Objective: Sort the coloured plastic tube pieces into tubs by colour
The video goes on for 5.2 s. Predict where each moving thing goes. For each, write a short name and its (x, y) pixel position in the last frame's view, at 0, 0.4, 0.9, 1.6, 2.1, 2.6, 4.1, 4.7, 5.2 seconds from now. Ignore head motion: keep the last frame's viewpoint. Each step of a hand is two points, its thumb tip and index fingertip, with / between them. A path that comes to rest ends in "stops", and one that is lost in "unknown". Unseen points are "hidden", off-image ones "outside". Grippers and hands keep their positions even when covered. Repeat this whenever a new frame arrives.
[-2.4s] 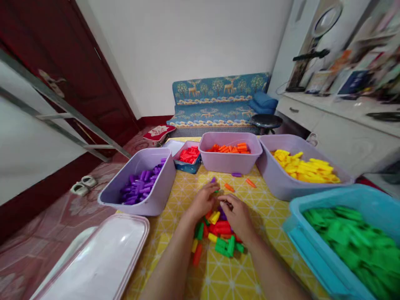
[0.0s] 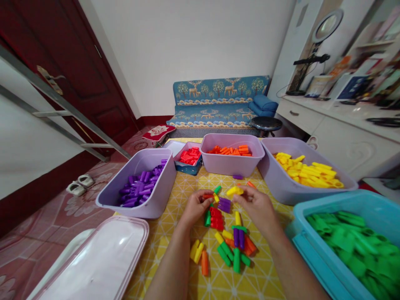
yellow double tube piece: (235, 192) (316, 160) hidden hidden hidden hidden hidden hidden hidden
purple triple tube piece: (224, 205) (224, 205) (225, 204) (219, 201) (177, 169) hidden hidden hidden hidden
purple tube piece: (238, 177) (238, 177) (238, 177) (238, 177) (238, 177) (238, 177) (233, 177) (221, 197) (213, 199)
orange tube piece: (255, 184) (255, 184) (255, 184) (255, 184) (255, 184) (255, 184) hidden (227, 201) (226, 201)
left hand: (215, 199)/(214, 194) (213, 199)/(213, 192) (216, 201)/(217, 192) (221, 206)/(221, 199) (174, 171)/(174, 164) (202, 180)/(204, 174) (217, 198)/(222, 191) (218, 204)/(221, 191) (214, 203)/(222, 200)
right hand: (236, 192)/(235, 186) (232, 193)/(235, 181) (226, 208)/(218, 197) (217, 207)/(219, 205) (216, 206)/(217, 202) (218, 204)/(216, 202) (236, 181)/(233, 174) (225, 200)/(222, 193) (247, 231)/(237, 221)

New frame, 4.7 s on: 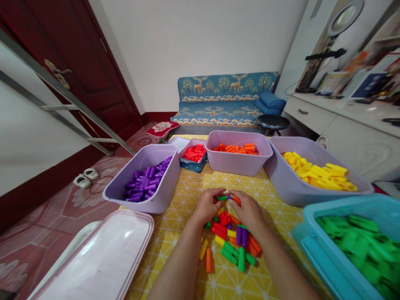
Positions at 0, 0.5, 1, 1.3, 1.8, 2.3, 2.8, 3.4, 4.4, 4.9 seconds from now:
yellow double tube piece: (204, 248) (204, 248) (204, 248) (204, 248) (204, 248) (204, 248) (204, 248) (204, 248) (222, 201) (219, 201)
purple double tube piece: (242, 236) (242, 236) (242, 236) (242, 236) (242, 236) (242, 236) (247, 229) (251, 224) (260, 226) (264, 228)
orange double tube piece: (254, 246) (254, 246) (254, 246) (254, 246) (254, 246) (254, 246) (258, 245) (264, 244) hidden hidden
green tube piece: (245, 228) (244, 227) (224, 224) (211, 221) (218, 211) (316, 191) hidden hidden hidden hidden
left hand: (222, 203)/(226, 190) (219, 202)/(227, 198) (211, 186)/(216, 188) (202, 182)/(208, 184) (204, 181)/(209, 184) (206, 183)/(211, 186) (202, 181)/(207, 184) (201, 181)/(206, 182) (220, 191)/(223, 194) (214, 189)/(217, 188)
right hand: (230, 198)/(227, 191) (252, 231)/(242, 220) (219, 209)/(217, 205) (214, 222)/(208, 218) (219, 211)/(217, 208) (318, 194)/(305, 186) (218, 225)/(216, 211) (216, 221)/(212, 215) (227, 202)/(224, 195) (221, 206)/(216, 194)

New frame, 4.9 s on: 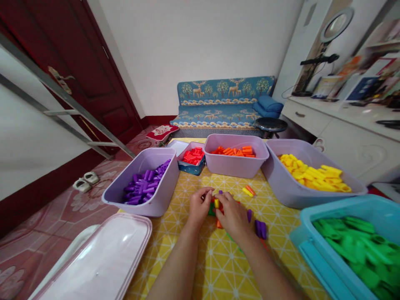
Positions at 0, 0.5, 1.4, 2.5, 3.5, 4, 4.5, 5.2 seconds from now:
yellow double tube piece: (217, 203) (305, 157) hidden hidden hidden hidden hidden hidden
yellow tube piece: (248, 192) (248, 192) (233, 192) (280, 166) hidden hidden hidden hidden
orange tube piece: (250, 189) (250, 189) (250, 189) (250, 189) (231, 196) (222, 194) hidden hidden
left hand: (212, 192)/(215, 190) (211, 192)/(215, 191) (225, 203)/(233, 201) (209, 188)/(214, 192) (213, 194)/(213, 188) (213, 190)/(216, 191) (209, 187)/(212, 193) (210, 187)/(212, 193)
right hand: (219, 208)/(214, 196) (270, 176)/(275, 166) (235, 194)/(233, 187) (275, 178)/(267, 172) (230, 198)/(229, 193) (225, 195)/(224, 187) (224, 204)/(223, 206) (232, 197)/(228, 193)

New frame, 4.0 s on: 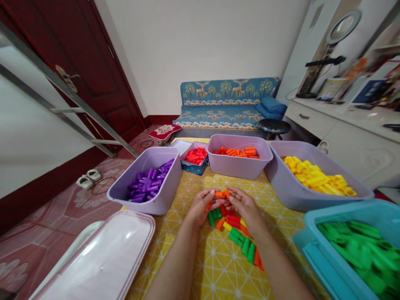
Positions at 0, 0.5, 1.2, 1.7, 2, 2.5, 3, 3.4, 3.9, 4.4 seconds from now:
left hand: (217, 190)/(219, 191) (213, 187)/(215, 193) (213, 187)/(215, 193) (217, 189)/(217, 193) (221, 193)/(220, 197) (203, 195)/(203, 182) (211, 189)/(210, 181) (221, 194)/(222, 207) (209, 185)/(214, 195) (222, 194)/(223, 198)
right hand: (228, 196)/(227, 187) (227, 205)/(226, 206) (235, 197)/(231, 194) (222, 199)/(221, 189) (223, 203)/(222, 204) (225, 210)/(226, 215) (234, 185)/(232, 178) (223, 196)/(222, 188) (226, 202)/(225, 204) (241, 186)/(241, 178)

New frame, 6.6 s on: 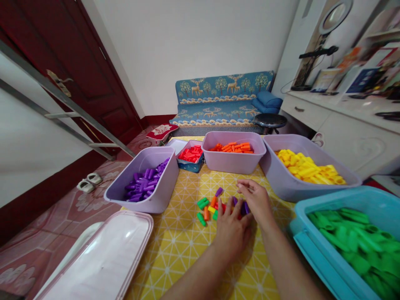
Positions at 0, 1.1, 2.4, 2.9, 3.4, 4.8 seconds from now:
purple double tube piece: hidden (233, 200) (220, 193) hidden hidden hidden
red double tube piece: (228, 215) (228, 215) (228, 215) (228, 215) (228, 215) (232, 198)
left hand: (253, 229)/(256, 217) (221, 208)/(225, 198) (223, 194)/(224, 185) (169, 173)/(159, 159) (220, 206)/(220, 202) (232, 212)/(243, 205)
right hand: (239, 184)/(238, 182) (229, 205)/(229, 196) (221, 190)/(220, 185) (232, 183)/(231, 182) (231, 187)/(229, 186) (295, 178)/(284, 168)

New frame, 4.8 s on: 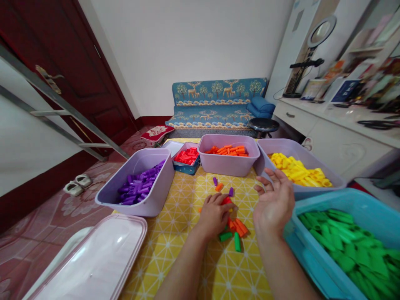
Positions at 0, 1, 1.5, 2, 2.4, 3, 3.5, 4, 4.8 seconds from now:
orange double tube piece: (241, 227) (241, 227) (241, 227) (241, 227) (241, 227) (241, 227) (240, 231) (217, 213) (219, 200)
red double tube piece: (227, 201) (208, 189) hidden hidden hidden hidden hidden hidden hidden
left hand: (227, 214)/(238, 207) (209, 190)/(206, 185) (190, 161)/(179, 151) (209, 197)/(214, 194) (217, 197)/(214, 199) (204, 191)/(205, 190) (205, 194)/(207, 193) (208, 195)/(210, 196) (209, 195)/(210, 197)
right hand: (287, 180)/(277, 171) (215, 202)/(216, 185) (216, 201)/(213, 198) (220, 200)/(215, 196) (215, 200)/(212, 197) (237, 177)/(237, 166) (238, 223)/(233, 212) (221, 207)/(220, 199) (220, 202)/(218, 196)

